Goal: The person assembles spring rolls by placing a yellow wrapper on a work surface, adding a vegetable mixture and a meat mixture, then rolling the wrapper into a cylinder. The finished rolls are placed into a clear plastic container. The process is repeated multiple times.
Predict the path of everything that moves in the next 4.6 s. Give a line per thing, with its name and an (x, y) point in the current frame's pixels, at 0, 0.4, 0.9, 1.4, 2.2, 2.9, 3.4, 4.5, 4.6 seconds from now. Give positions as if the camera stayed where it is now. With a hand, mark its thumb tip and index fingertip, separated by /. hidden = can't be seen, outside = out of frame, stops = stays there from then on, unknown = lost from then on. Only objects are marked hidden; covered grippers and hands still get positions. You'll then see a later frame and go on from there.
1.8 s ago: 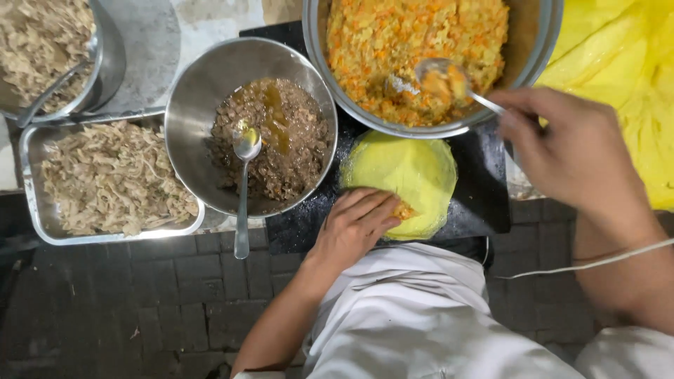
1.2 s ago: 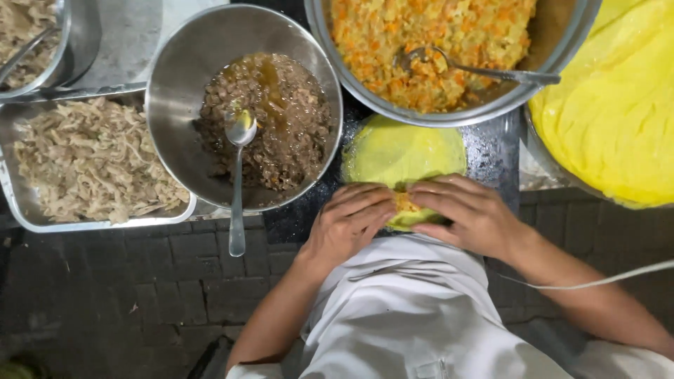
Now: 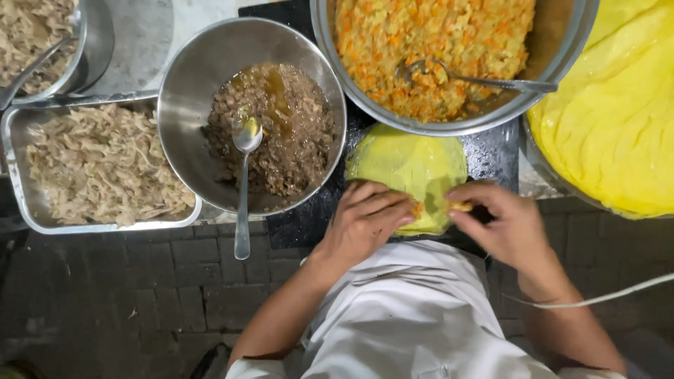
metal spoon with orange vegetable residue: (479, 81) (479, 81) (479, 81) (479, 81) (454, 79) hidden hidden hidden (480, 80)
portion of brown minced meat: hidden hidden hidden hidden hidden (295, 178) (295, 182) (309, 172) (356, 197)
left hand: (416, 215)/(413, 205) (405, 207)/(404, 196) (394, 219)/(396, 209) (399, 226)/(398, 205) (365, 220)/(382, 212) (340, 217)/(342, 202) (327, 216)/(320, 205) (344, 209)/(335, 198) (339, 208)/(333, 197)
right hand: (453, 213)/(456, 197) (531, 102)/(550, 77) (408, 225)/(404, 208) (422, 214)/(419, 208) (479, 67)/(470, 64) (304, 166)/(301, 171) (294, 196)/(289, 183) (321, 173)/(291, 175) (371, 191)/(337, 183)

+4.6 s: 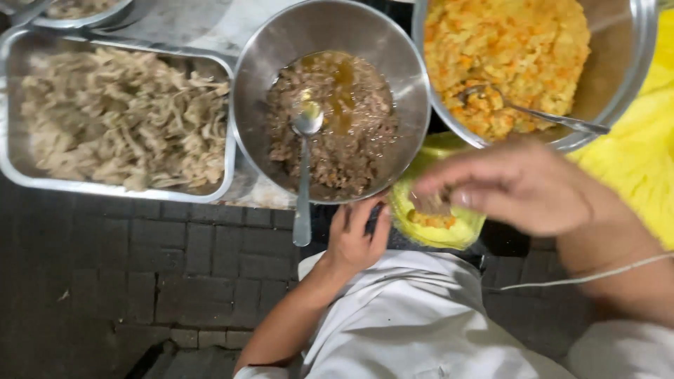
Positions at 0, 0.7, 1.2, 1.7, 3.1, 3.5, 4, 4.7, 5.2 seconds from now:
portion of brown minced meat: (432, 200) (443, 208) (447, 209) (439, 205) (437, 207) (437, 207) (440, 211) (452, 206) (451, 203)
left hand: (388, 209)/(386, 197) (439, 214)/(446, 204) (433, 211)/(448, 202) (426, 212)/(443, 201) (406, 230)/(414, 218) (411, 221)/(419, 210) (440, 218)/(449, 211) (447, 214)/(455, 210) (442, 237)/(438, 232)
right hand: (455, 196)/(418, 183) (477, 215)/(454, 202) (475, 212)/(461, 205) (465, 218)/(451, 208) (374, 185)/(388, 177) (383, 185)/(380, 186) (448, 213)/(440, 207) (473, 216)/(458, 206) (462, 238)/(464, 224)

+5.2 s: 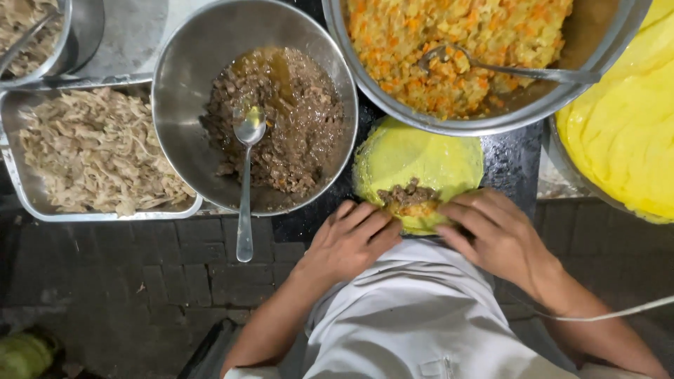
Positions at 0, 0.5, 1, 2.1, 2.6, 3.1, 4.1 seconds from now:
yellow spring roll wrapper: (418, 177) (419, 172) (421, 165) (420, 171) (420, 163) (421, 163) (430, 154)
left hand: (399, 234)/(400, 227) (404, 187)/(408, 185) (404, 179)/(403, 169) (363, 202)/(365, 195) (416, 213)/(426, 199) (415, 175)/(417, 143) (419, 168)/(420, 149)
right hand: (434, 228)/(434, 213) (431, 187)/(426, 174) (420, 202)/(403, 189) (473, 200)/(480, 196) (420, 213)/(425, 199) (431, 163)/(436, 150) (435, 176)/(436, 152)

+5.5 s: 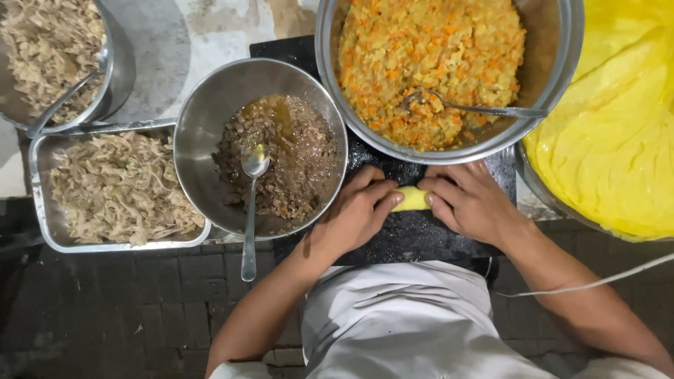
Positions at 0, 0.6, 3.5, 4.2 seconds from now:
yellow spring roll wrapper: (411, 199) (410, 197) outside outside
left hand: (399, 199)/(397, 188) (410, 212)/(408, 183) (360, 227)/(350, 213) (598, 122)/(619, 74)
right hand: (429, 198)/(421, 187) (419, 207)/(404, 187) outside (664, 61)/(671, 50)

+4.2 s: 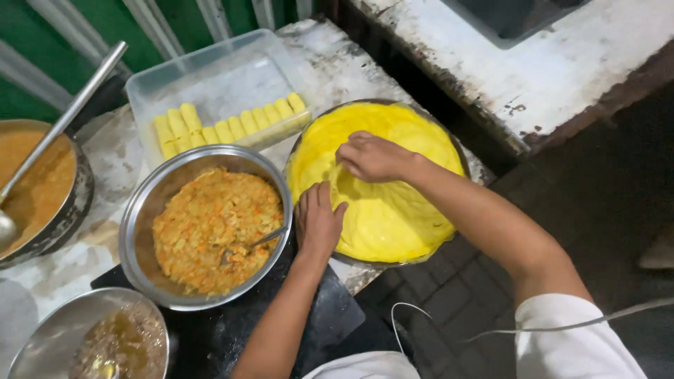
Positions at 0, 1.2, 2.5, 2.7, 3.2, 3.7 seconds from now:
metal spoon with orange vegetable residue: (257, 243) (257, 243) (257, 243) (257, 243) (239, 237) (243, 256)
yellow spring roll wrapper: (374, 193) (395, 224) (224, 347) (230, 343) stops
left hand: (344, 207)/(326, 183) (337, 217)/(346, 212) outside outside/(252, 373) outside outside
right hand: (343, 166)/(343, 160) (414, 191)/(398, 178) (217, 355)/(202, 334) (250, 298)/(253, 290) (242, 241)/(233, 234) (229, 264)/(224, 262)

